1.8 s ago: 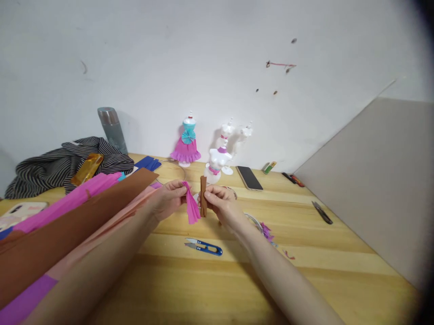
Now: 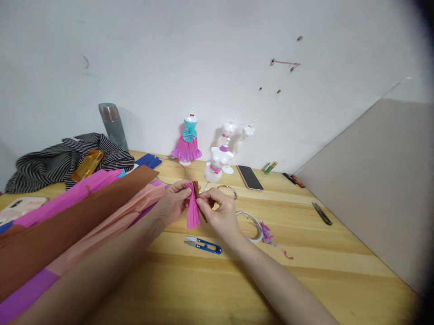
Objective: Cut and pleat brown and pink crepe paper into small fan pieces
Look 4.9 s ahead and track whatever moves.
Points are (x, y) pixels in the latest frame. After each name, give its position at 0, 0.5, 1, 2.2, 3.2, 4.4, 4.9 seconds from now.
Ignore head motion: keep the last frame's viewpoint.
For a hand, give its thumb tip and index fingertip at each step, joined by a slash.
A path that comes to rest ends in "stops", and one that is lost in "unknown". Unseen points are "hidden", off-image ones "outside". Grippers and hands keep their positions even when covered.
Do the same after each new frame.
pink pleated crepe paper piece: (193, 208) (191, 207) (190, 209) (195, 197) (205, 201) (201, 186) (196, 184)
brown pleated crepe paper piece: (197, 191) (199, 202) (197, 203) (199, 201) (205, 211) (209, 189) (205, 190)
left hand: (193, 190)/(193, 188) (193, 189)/(192, 188) (195, 191)/(192, 189) (197, 192)/(191, 199) (210, 196)/(210, 209) (205, 196)/(204, 203) (197, 192)/(194, 203)
right hand: (200, 198)/(199, 204) (199, 198)/(198, 202) (198, 199)/(196, 204) (200, 196)/(202, 204) (205, 191)/(210, 197) (206, 190)/(208, 198) (211, 188)/(213, 190)

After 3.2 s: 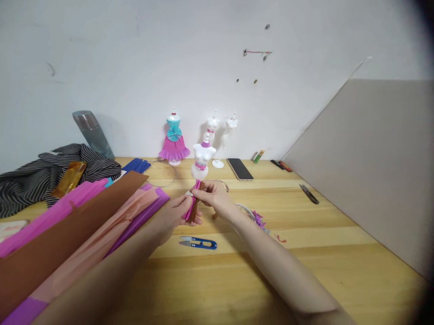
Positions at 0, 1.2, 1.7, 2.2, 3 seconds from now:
pink pleated crepe paper piece: (193, 200) (188, 186) (183, 184) (186, 185) (179, 183)
brown pleated crepe paper piece: (194, 210) (196, 188) (192, 190) stops
left hand: (196, 195)/(199, 207) (192, 195)/(193, 203) (185, 193)/(184, 204) (184, 194)/(185, 204) (181, 192)/(180, 203)

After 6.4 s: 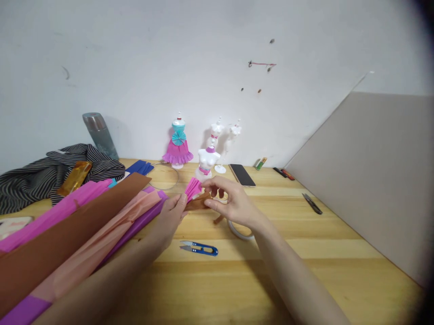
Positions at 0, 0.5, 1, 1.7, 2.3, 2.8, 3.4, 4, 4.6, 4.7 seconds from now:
pink pleated crepe paper piece: (193, 189) hidden hidden (198, 192) (186, 179) (194, 171) (199, 169) stops
brown pleated crepe paper piece: (198, 202) (203, 208) (198, 194) (202, 202) (198, 187) (207, 174) (210, 168) stops
right hand: (207, 199)/(203, 191) (210, 196)/(210, 199) (200, 201)/(200, 194) (196, 194)/(200, 197) (211, 178)/(210, 196) (203, 186)/(206, 191) (205, 184)/(205, 186) stops

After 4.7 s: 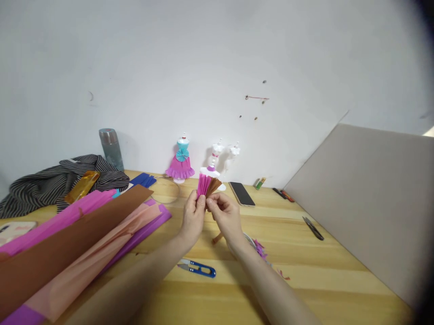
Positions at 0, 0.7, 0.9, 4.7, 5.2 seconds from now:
small brown paper strip: (217, 238) (217, 238) (217, 238) (208, 254) (227, 247)
right hand: (208, 199)/(208, 204) (208, 199)/(208, 204) (208, 199)/(208, 204) (211, 252)/(202, 242) (220, 234)/(225, 234)

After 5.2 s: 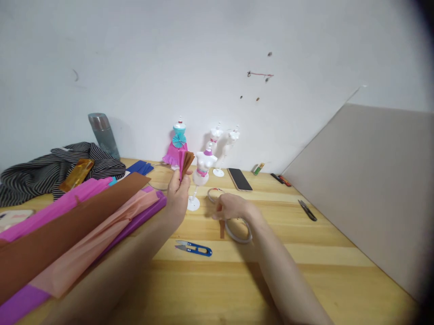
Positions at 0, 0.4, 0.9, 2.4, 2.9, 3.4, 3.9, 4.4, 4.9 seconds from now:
pink pleated crepe paper piece: hidden (193, 170) (187, 168) (215, 187) (216, 192) (207, 204) (196, 209) stops
brown pleated crepe paper piece: hidden (201, 170) (195, 168) (223, 192) (220, 197) (212, 205) (199, 211) stops
right hand: (216, 218)/(221, 218) (211, 189)/(212, 195) (215, 207)/(214, 211) (213, 197)/(212, 172) (215, 189)/(219, 194) (215, 209)/(209, 208) (209, 208)/(207, 210) (203, 209)/(202, 210) (205, 210)/(203, 211)

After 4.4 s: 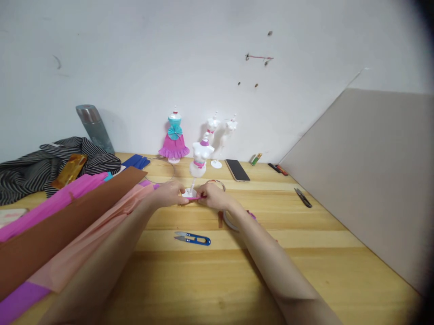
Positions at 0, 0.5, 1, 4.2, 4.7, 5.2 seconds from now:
pink pleated crepe paper piece: (193, 199) (193, 200) (195, 204) (200, 207) hidden hidden
blue thread snips: (193, 238) (193, 238) (193, 238) (200, 242) (198, 216) (196, 217)
left hand: (186, 200)/(183, 199) (192, 206)/(186, 205) (188, 208)/(186, 210) (187, 214)/(187, 212) (185, 214)/(186, 212) (193, 211)/(190, 209)
right hand: (201, 200)/(200, 202) (202, 201)/(201, 203) (204, 205)/(201, 206) (197, 234)/(199, 236) (195, 215)/(194, 216) (208, 208)/(198, 210)

